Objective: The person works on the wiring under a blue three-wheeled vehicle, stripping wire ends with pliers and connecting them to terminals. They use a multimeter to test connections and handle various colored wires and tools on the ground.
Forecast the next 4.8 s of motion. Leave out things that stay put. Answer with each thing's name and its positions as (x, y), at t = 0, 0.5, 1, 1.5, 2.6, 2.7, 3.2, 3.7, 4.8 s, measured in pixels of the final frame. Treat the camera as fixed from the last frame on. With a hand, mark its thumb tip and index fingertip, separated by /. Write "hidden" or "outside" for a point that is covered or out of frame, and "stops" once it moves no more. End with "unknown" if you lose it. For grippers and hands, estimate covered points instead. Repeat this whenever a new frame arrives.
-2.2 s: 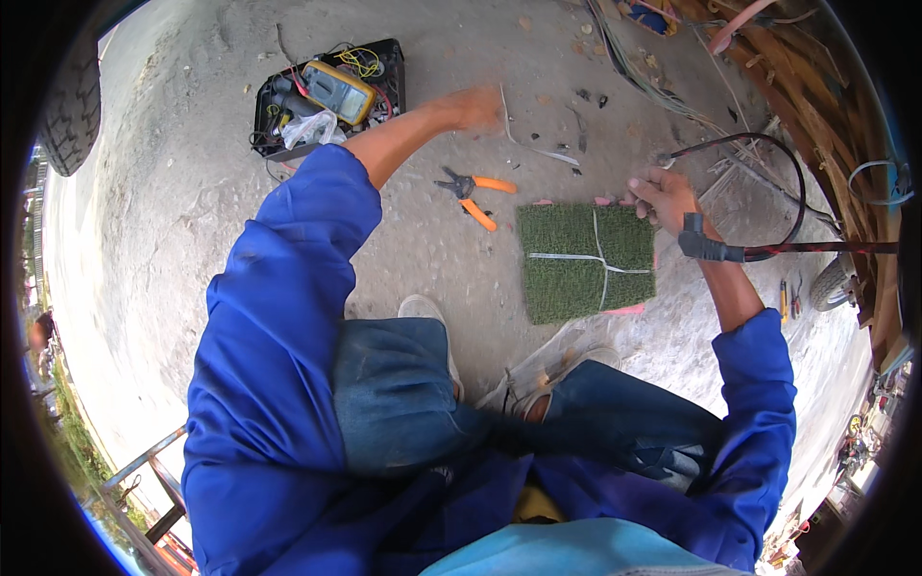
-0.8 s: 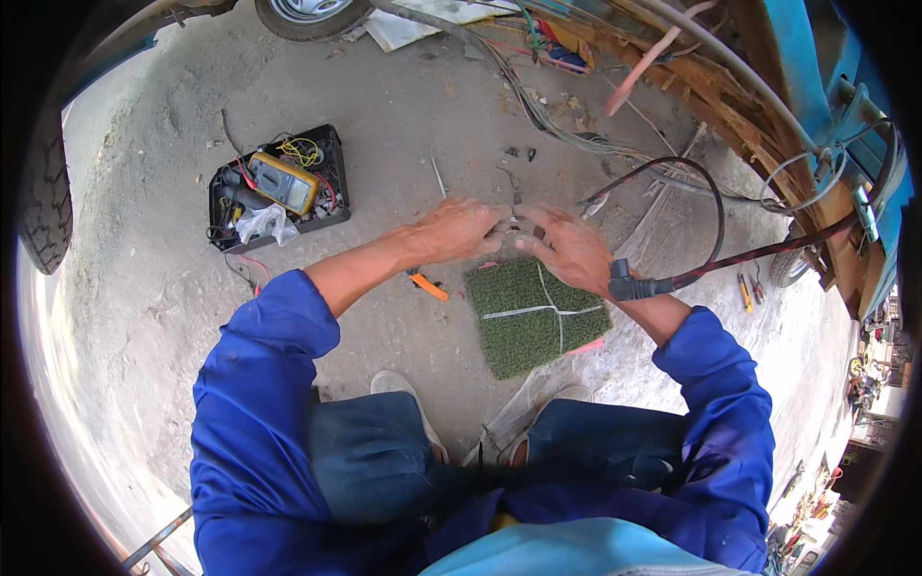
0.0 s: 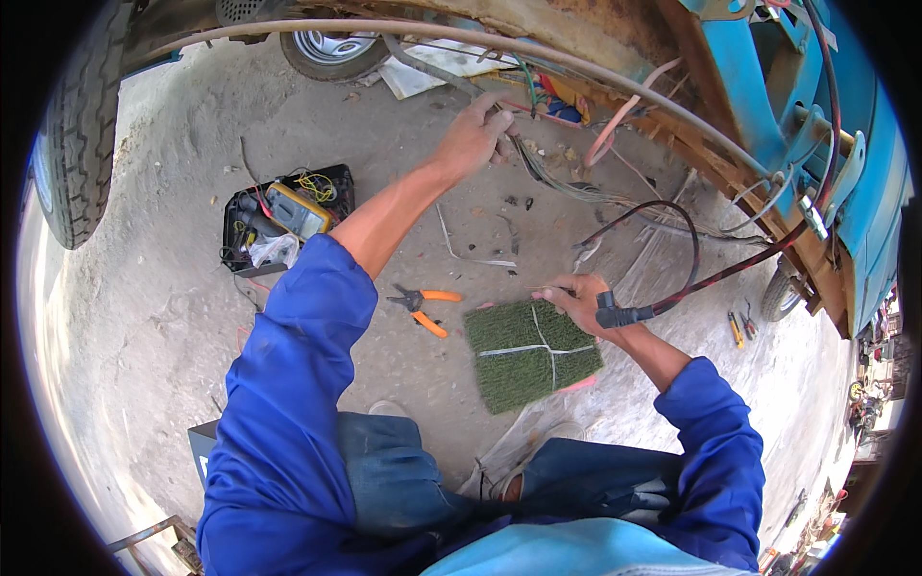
green artificial turf pad: (533, 351) (533, 351) (533, 351) (533, 351) (530, 349) (531, 349) (522, 323) (515, 317) (594, 362)
left hand: (509, 117)/(513, 113) (512, 118)/(510, 90) (504, 109)/(514, 106) (503, 113)/(514, 101) (526, 99)/(534, 108) (521, 102)/(530, 108) (482, 285)/(491, 286) (438, 361)/(441, 354) (423, 330)/(430, 327)
right hand: (548, 292)/(553, 296) (557, 285)/(554, 293) (566, 291)/(565, 288) (524, 307)/(522, 300) (526, 320)/(527, 303) (531, 325)/(527, 300) (563, 327)/(540, 285) (569, 325)/(552, 289) (650, 380)/(650, 370)

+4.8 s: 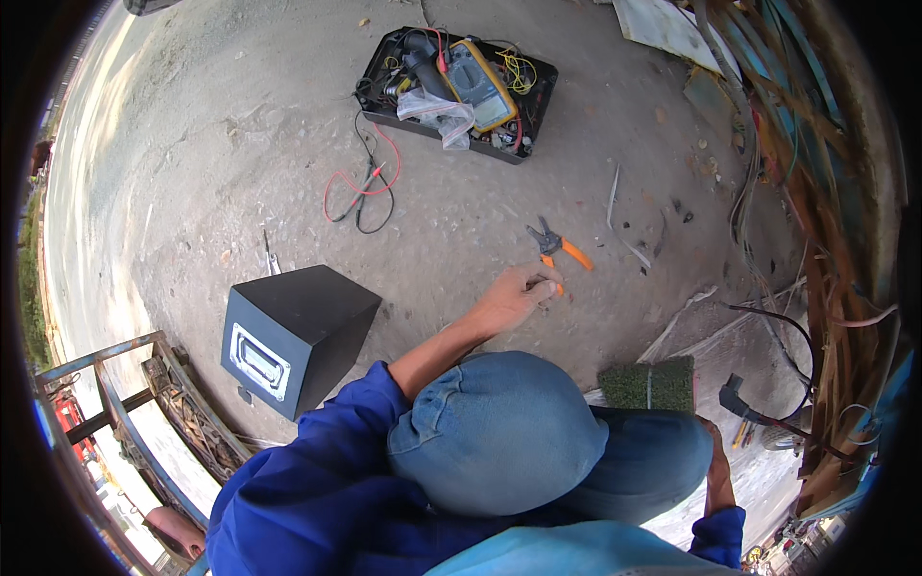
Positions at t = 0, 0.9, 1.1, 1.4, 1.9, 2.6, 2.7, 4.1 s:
left hand: (554, 286)/(557, 283) (604, 260)/(608, 259) (594, 262)/(597, 261) (629, 285)/(632, 273) (676, 355)/(676, 333) (717, 331)/(721, 315) (715, 326)/(719, 310) (661, 230)/(657, 209)
right hand: (676, 434)/(680, 424) (644, 468)/(647, 462) (648, 448)/(649, 442) (641, 427)/(641, 417) (667, 412)/(670, 404) (668, 442)/(676, 442) (670, 441)/(679, 441) (718, 413)/(721, 411)

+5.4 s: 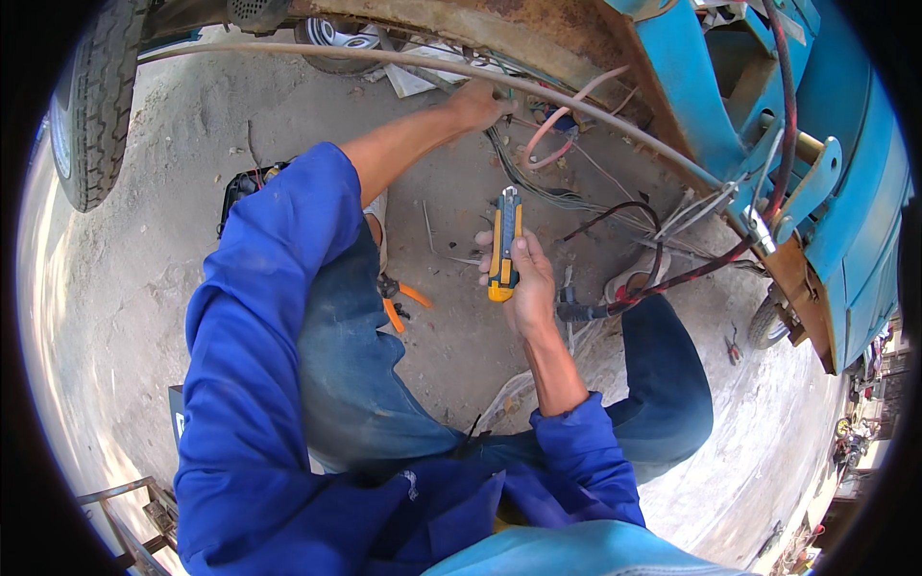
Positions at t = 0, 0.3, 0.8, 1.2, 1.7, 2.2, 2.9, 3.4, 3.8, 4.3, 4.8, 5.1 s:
yellow and black utility knife: (506, 245) (509, 217) (508, 203) (519, 204) (524, 190) (515, 190) (522, 183) (521, 185) (522, 185) (524, 186) (523, 188) (534, 190)
green wire with taped end: hidden hidden (513, 82) (502, 116) (497, 110) stops
left hand: (509, 103)/(504, 107) (517, 99)/(511, 103) (515, 109)/(511, 114) (497, 129)/(504, 134) (499, 128)/(507, 126) (500, 131)/(507, 132) (497, 136)/(495, 133) stops
right hand: (518, 236)/(496, 225) (511, 216)/(500, 201) (505, 221)/(503, 185) (524, 221)/(520, 193) (523, 212)/(529, 188) (520, 210)/(534, 180) (523, 203)/(537, 183) (521, 205)/(536, 183) (522, 205)/(538, 183) (524, 205)/(541, 184) (522, 210)/(531, 187) (529, 213)/(538, 196)

